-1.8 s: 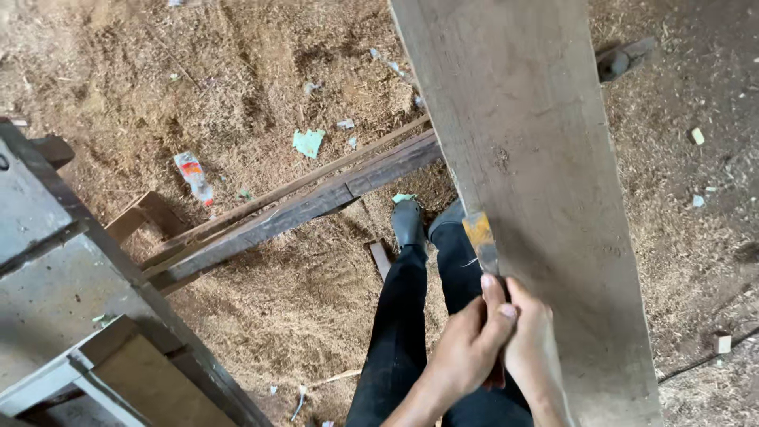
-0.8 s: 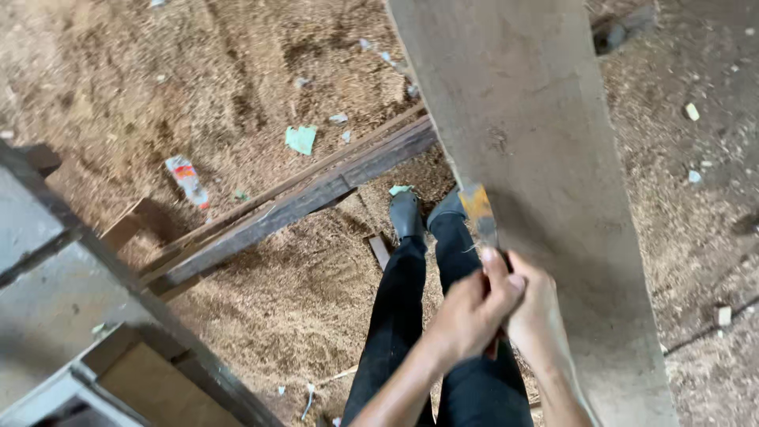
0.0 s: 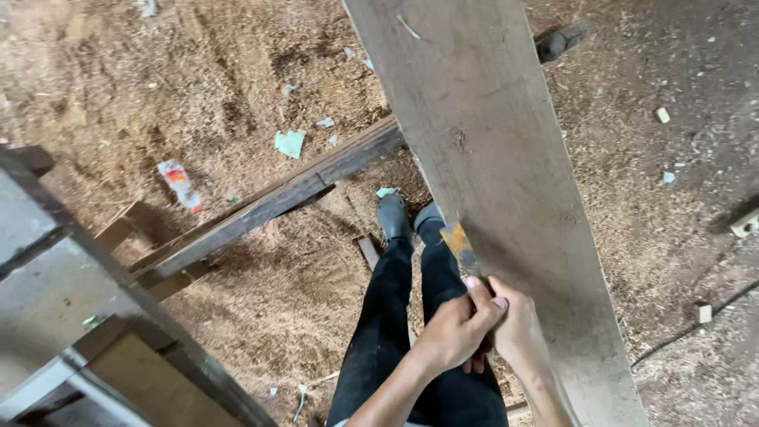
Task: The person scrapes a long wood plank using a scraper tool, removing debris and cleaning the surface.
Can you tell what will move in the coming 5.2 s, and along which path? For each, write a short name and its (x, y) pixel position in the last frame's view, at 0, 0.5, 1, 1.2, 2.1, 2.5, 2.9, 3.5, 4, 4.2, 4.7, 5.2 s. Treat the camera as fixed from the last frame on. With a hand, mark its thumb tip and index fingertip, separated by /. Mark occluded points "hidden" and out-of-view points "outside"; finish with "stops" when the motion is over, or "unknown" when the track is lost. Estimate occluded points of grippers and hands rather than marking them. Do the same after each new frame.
rusty metal scraper: (467, 262) (476, 263) (500, 279) (486, 266) (470, 273) (471, 270) (489, 285) (470, 277) (497, 314) (478, 286) (486, 301) (501, 330)
left hand: (498, 298)/(491, 331) (501, 299)/(499, 312) (451, 247)/(445, 240) (460, 252)/(455, 248) (481, 311)/(486, 314) (493, 307)/(485, 319) (505, 316)/(499, 324) (494, 311)/(491, 318) (514, 335)/(508, 351) (497, 324)/(497, 339) (508, 328)/(499, 344) (520, 354)/(519, 354)
right hand: (468, 274)/(466, 289) (494, 287)/(482, 306) (501, 300)/(494, 321) (487, 291)/(483, 309) (479, 297)/(475, 315) (479, 295)/(475, 318) (488, 303)/(481, 316) (483, 302)/(478, 317) (495, 318)/(485, 325) (491, 316)/(482, 327) (490, 320)/(484, 326) (505, 344)/(506, 353)

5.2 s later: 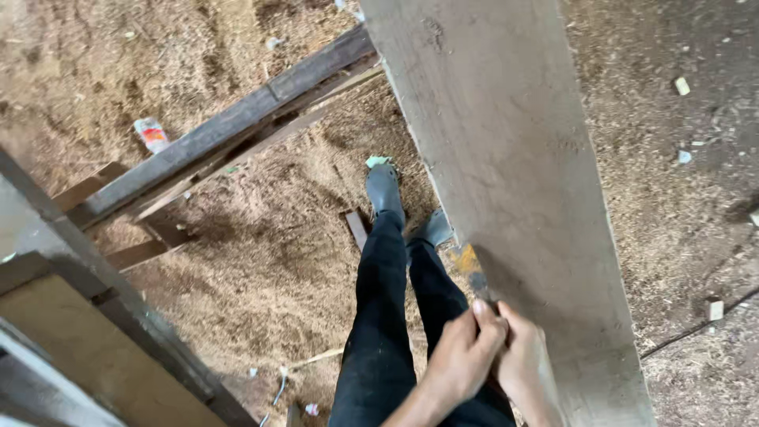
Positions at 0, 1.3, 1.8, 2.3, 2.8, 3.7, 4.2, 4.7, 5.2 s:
rusty metal scraper: (478, 283) (474, 285) (502, 284) (508, 270) (504, 272) (473, 232) (464, 233) (468, 239) (447, 227)
left hand: (498, 308)/(497, 312) (518, 330)/(480, 307) (453, 231)/(443, 225) (446, 233)/(443, 232) (438, 227)/(438, 225) (426, 178)/(417, 171) (424, 174)/(419, 172) (423, 164)/(427, 160) (429, 243)/(428, 242)
right hand: (481, 299)/(484, 312) (480, 317)/(479, 330) (502, 312)/(505, 342) (508, 298)/(508, 325) (506, 300)/(507, 325) (474, 258)/(478, 286) (469, 258)/(475, 285) (468, 270)/(474, 296) (451, 259)/(453, 281)

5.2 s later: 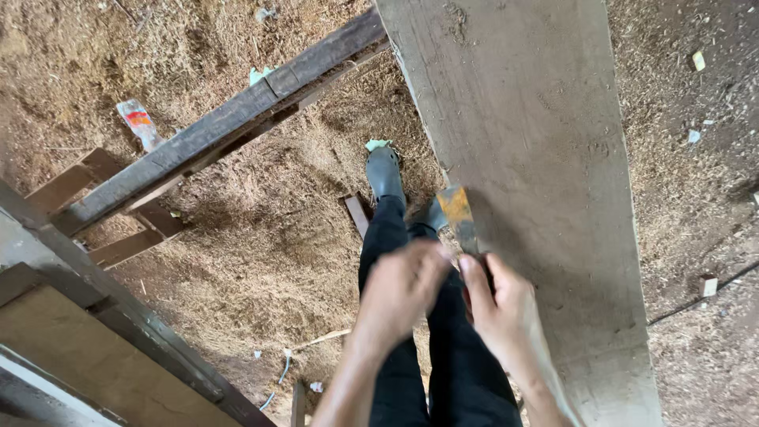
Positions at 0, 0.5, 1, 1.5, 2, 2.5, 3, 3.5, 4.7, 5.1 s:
rusty metal scraper: (465, 231) (484, 251) (466, 238) (472, 252) (482, 307) (494, 291) (510, 308) (488, 294) (499, 315) (501, 313)
left hand: (449, 253)/(446, 248) (501, 290)/(496, 282) (494, 291)/(497, 294) (491, 303)/(493, 310) (506, 337)/(515, 337) (519, 344)/(516, 338) (538, 345)/(527, 348) (519, 342)/(528, 343) (524, 344)/(513, 340) (521, 341)/(525, 338)
right hand: (471, 267)/(472, 288) (477, 267)/(469, 284) (476, 274)/(478, 288) (476, 281)/(481, 299) (489, 327)/(484, 328) (512, 316)/(493, 328) (516, 325)/(500, 335) (525, 329)/(509, 317) (505, 326)/(488, 334) (509, 326)/(491, 322)

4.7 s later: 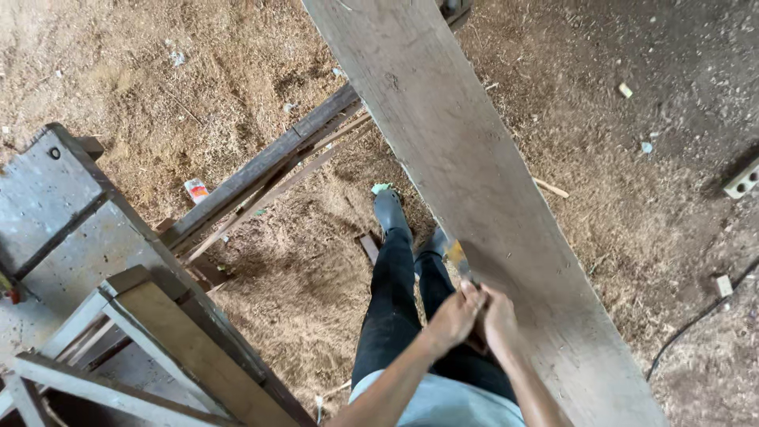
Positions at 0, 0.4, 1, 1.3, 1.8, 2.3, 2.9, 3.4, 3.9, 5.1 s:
rusty metal scraper: (463, 267) (465, 266) (455, 255) (456, 254) (460, 258) (454, 245) (474, 274) (454, 250) (472, 262) (455, 242)
left hand: (480, 281)/(480, 289) (476, 277)/(485, 283) (474, 277)/(482, 290) (478, 279)/(488, 290) (477, 274)/(473, 284) (470, 266)/(477, 280) (486, 288)/(489, 295) (475, 271)/(481, 284) (484, 278)/(492, 289) (476, 269)/(478, 281)
right hand: (467, 273)/(458, 284) (472, 275)/(462, 279) (465, 276)/(467, 289) (474, 279)/(467, 288) (476, 267)/(461, 275) (475, 279)/(472, 283) (472, 283)/(471, 294) (472, 283)/(470, 287) (476, 278)/(477, 280) (466, 265)/(469, 285)

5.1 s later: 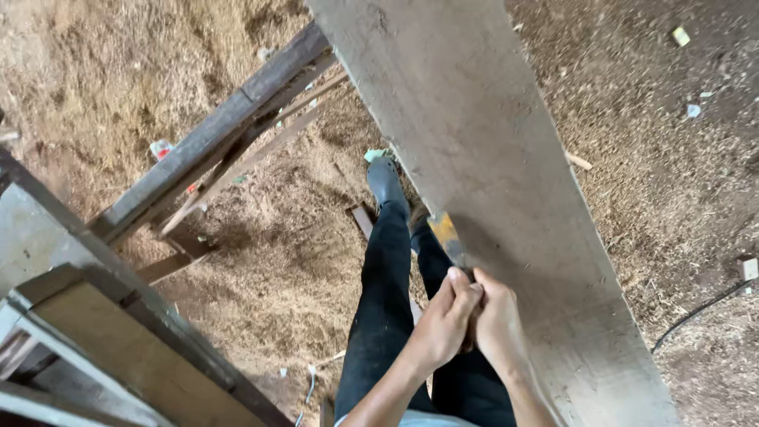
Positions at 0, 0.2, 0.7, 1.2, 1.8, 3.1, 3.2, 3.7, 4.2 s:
rusty metal scraper: (453, 249) (469, 267) (443, 236) (452, 244) (442, 236) (380, 244) (382, 239) (438, 263) (450, 266)
left hand: (479, 289)/(481, 301) (483, 292)/(487, 306) (464, 275)/(471, 292) (466, 270)/(470, 284) (467, 276)/(463, 290) (386, 260)/(368, 248) (375, 260)/(366, 237) (433, 284)/(426, 258) (429, 277)/(412, 256)
right hand: (466, 282)/(468, 305) (466, 282)/(469, 296) (452, 270)/(459, 296) (452, 265)/(456, 276) (447, 266)/(444, 289) (350, 231)/(348, 214) (364, 230)/(357, 214) (424, 245)/(409, 233) (440, 262)/(417, 246)

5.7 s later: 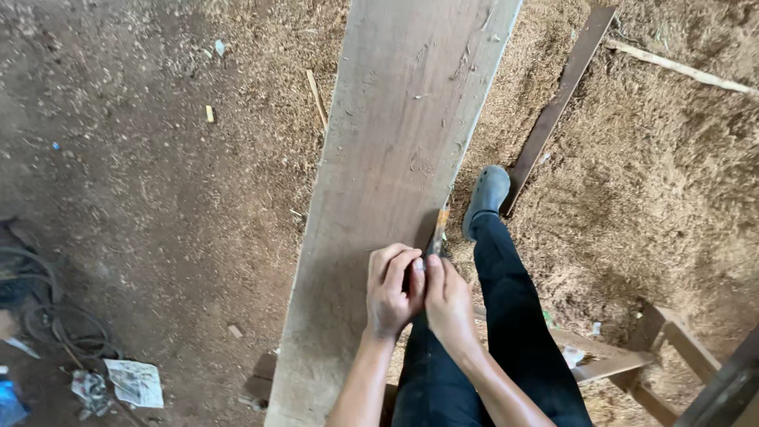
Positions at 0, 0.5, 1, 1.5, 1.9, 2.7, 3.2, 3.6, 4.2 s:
rusty metal scraper: (438, 240) (436, 239) (439, 242) (438, 246) (447, 223) (463, 194) (471, 199) (477, 142) (478, 167)
left hand: (416, 261)/(414, 253) (419, 265)/(420, 258) (431, 224)/(432, 213) (423, 216)/(427, 208) (429, 217)/(430, 208) (433, 202)/(430, 200) (441, 176)/(442, 165) (440, 162)/(443, 149) (441, 170)/(444, 155)
right hand: (433, 270)/(425, 275) (436, 269)/(432, 279) (438, 265)/(434, 277) (438, 256)/(432, 268) (448, 249)/(442, 258) (463, 225)/(455, 240) (469, 196)/(464, 214) (475, 174)/(469, 197) (477, 173)/(468, 200)

